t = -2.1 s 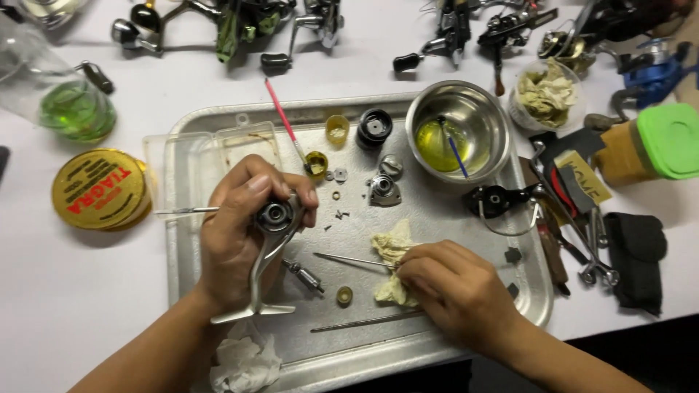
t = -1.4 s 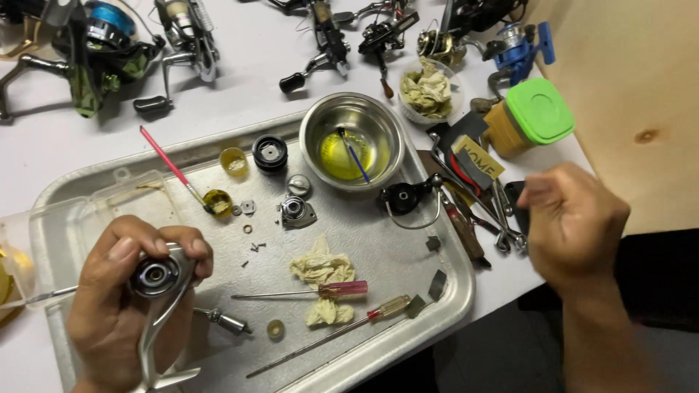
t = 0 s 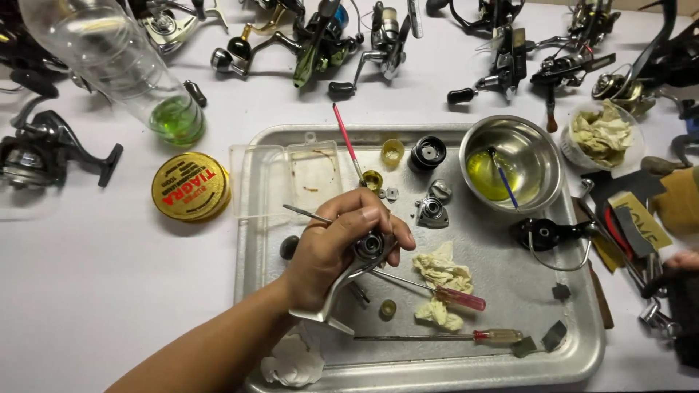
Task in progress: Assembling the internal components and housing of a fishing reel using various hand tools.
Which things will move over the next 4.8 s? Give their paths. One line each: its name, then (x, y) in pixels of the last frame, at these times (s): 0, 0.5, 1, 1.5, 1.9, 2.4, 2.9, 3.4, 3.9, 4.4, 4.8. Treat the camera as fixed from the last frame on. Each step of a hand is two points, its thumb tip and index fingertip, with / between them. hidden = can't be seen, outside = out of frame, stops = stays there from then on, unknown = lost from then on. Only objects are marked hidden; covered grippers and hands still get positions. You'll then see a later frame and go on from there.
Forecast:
silver fishing reel body: (367, 251) (374, 261) (371, 256) (370, 256) (368, 248) (368, 247) (348, 238) (337, 239) (347, 231) (354, 237) (351, 237)
black-handled needle-nose pliers: (668, 282) (447, 259) (429, 249) (413, 238) (400, 231) (383, 236) (391, 227) (399, 218) (407, 210) (402, 216) (401, 215)
left hand: (376, 211)/(385, 230) (393, 226)/(402, 247) (390, 215)/(397, 232) (388, 213)/(390, 235) (385, 206)/(388, 229) (380, 202)/(388, 228) (369, 203)/(359, 206) (372, 216)/(344, 214) (375, 218)/(355, 213) (378, 227)/(356, 219) (377, 224)/(355, 219)
right hand: (676, 258)/(670, 254) (464, 273)/(452, 240) (394, 231)/(420, 229) (397, 241)/(426, 236) (415, 223)/(424, 213) (399, 242)/(422, 229) (371, 203)/(394, 212) (355, 204)/(372, 198) (523, 176)/(513, 129) outside/(698, 249) (672, 257)/(670, 254)

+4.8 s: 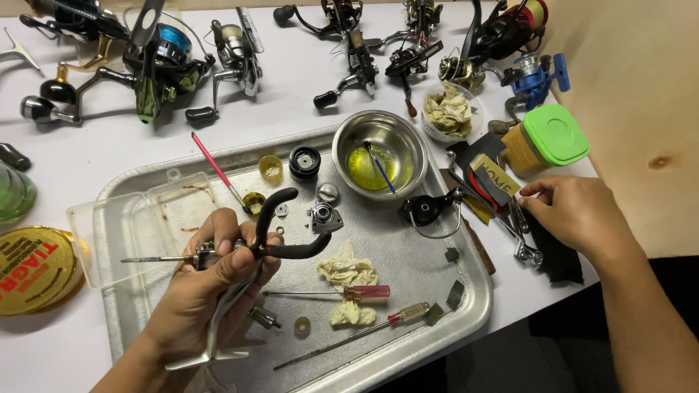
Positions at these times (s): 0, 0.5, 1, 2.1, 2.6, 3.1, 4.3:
silver fishing reel body: (224, 275) (217, 268) (212, 270) (208, 271) (211, 267) (206, 272) (199, 263)
black-handled needle-nose pliers: (273, 237) (288, 233) (288, 232) (284, 232) (286, 230) (282, 235) (266, 214)
steel adjustable wrench: (518, 214) (517, 224) (514, 220) (522, 193) (528, 175) (539, 139) (407, 180)
left hand: (247, 255)/(226, 254) (254, 252)/(229, 248) (253, 251)/(230, 251) (246, 254)/(225, 250) (249, 249)/(228, 246) (245, 251)/(223, 247) (229, 237)/(216, 236)
right hand: (523, 200)/(522, 198) (504, 196)/(514, 211) (506, 194)/(510, 199) (516, 184)/(517, 187) unknown

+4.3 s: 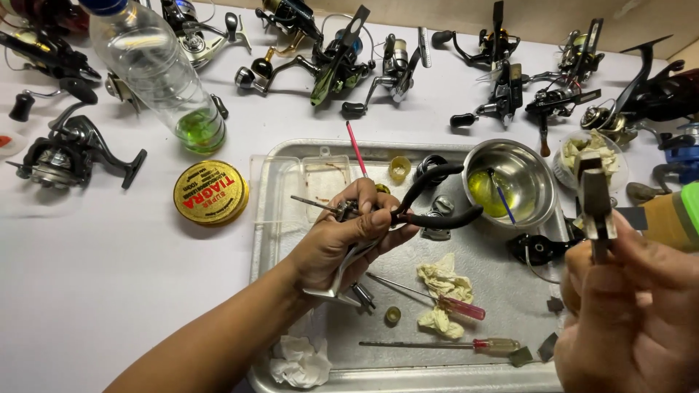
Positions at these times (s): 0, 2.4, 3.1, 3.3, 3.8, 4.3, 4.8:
silver fishing reel body: (354, 231) (345, 237) (361, 244) (370, 248) (376, 258) stops
black-handled needle-nose pliers: (421, 207) (408, 213) (435, 231) (443, 235) (496, 258) (481, 275) (443, 264)
steel adjustable wrench: (596, 213) (512, 206) (462, 182) (484, 184) (575, 203) (547, 225) (495, 218)
left hand: (385, 217)/(371, 213) (378, 215)/(360, 215) (396, 230)/(378, 228) (383, 211)/(375, 221) (383, 223)/(384, 226) (390, 225)/(398, 228) (391, 220)/(396, 231)
right hand: (612, 249)/(601, 222) (542, 257)/(536, 250) (435, 248)/(426, 210) (458, 238)/(445, 213) (538, 249)/(514, 227) (514, 274)/(496, 251) (467, 262)/(453, 241)

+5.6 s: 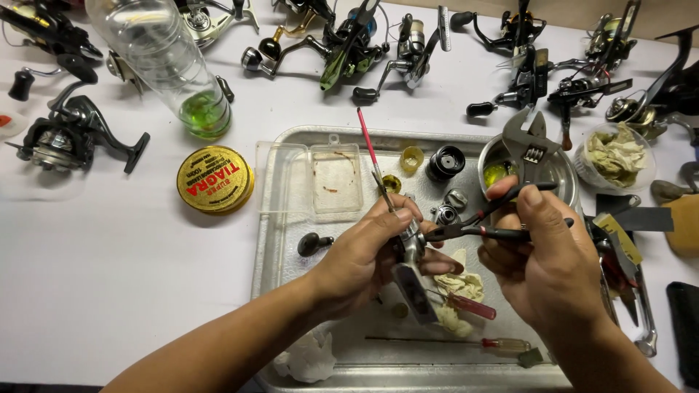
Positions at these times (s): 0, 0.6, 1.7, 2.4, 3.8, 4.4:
silver fishing reel body: (408, 249) (372, 246) (368, 241) (366, 239) (360, 235) (359, 231)
black-handled needle-nose pliers: (486, 224) (464, 228) (456, 221) (454, 219) (446, 208) (446, 212)
steel adjustable wrench: (531, 166) (503, 165) (570, 199) outside hidden (635, 204)
left hand: (410, 212)/(415, 220) (425, 234)/(417, 226) (424, 234)/(416, 227) (420, 233)/(410, 225) (406, 224)/(401, 215) (406, 222)/(397, 215)
right hand: (526, 190)/(492, 192) (493, 203)/(463, 198) (555, 220)/(542, 210) (582, 237)/(572, 236) (658, 243)/(674, 259) (579, 248)/(564, 259)

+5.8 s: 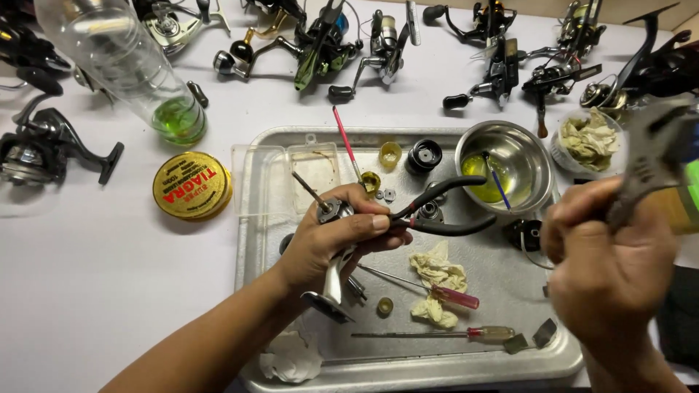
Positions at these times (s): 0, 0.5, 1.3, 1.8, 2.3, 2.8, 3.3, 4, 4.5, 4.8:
silver fishing reel body: (335, 234) (329, 227) (348, 242) (351, 252) (362, 243) (372, 238) (387, 231) (390, 224) (406, 242) (403, 241)
black-handled needle-nose pliers: (424, 213) (418, 197) (432, 228) (459, 238) (592, 253) (645, 259) (624, 261) (624, 269) stops
steel adjustable wrench: (642, 175) (683, 214) (612, 230) stops
left hand: (387, 226)/(375, 223) (376, 213)/(367, 211) (397, 235)/(385, 233) (385, 237)/(404, 229) (381, 207)/(379, 212) (367, 203)/(379, 215) (368, 202)/(376, 213) (375, 202)/(370, 208) (392, 234)/(375, 228) (398, 236)/(379, 229)
right hand: (565, 218)/(561, 224) outside/(693, 227) (619, 248)/(627, 220) (461, 263)/(462, 230) unknown

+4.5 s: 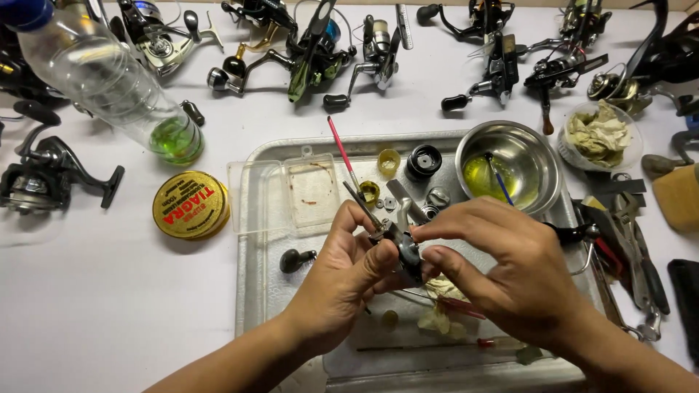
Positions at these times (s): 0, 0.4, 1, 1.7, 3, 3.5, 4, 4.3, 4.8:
silver fishing reel body: (404, 251) (401, 250) (398, 247) (392, 248) (414, 264) (416, 267) (416, 268) stops
left hand: (388, 244)/(373, 237) (395, 246)/(377, 238) (401, 254)/(385, 243) (405, 246)/(374, 248) (383, 237)/(411, 252) (387, 246)/(415, 256) (386, 242)/(416, 260) (389, 247)/(418, 256) (391, 246)/(421, 258)
right hand: (427, 250)/(419, 235) (415, 248)/(415, 239) (421, 253)/(417, 244) (410, 262)/(411, 243) (424, 275)/(440, 252) (427, 278)/(442, 258) (423, 283)/(441, 258) (429, 282)/(444, 262) (434, 289)/(446, 269)

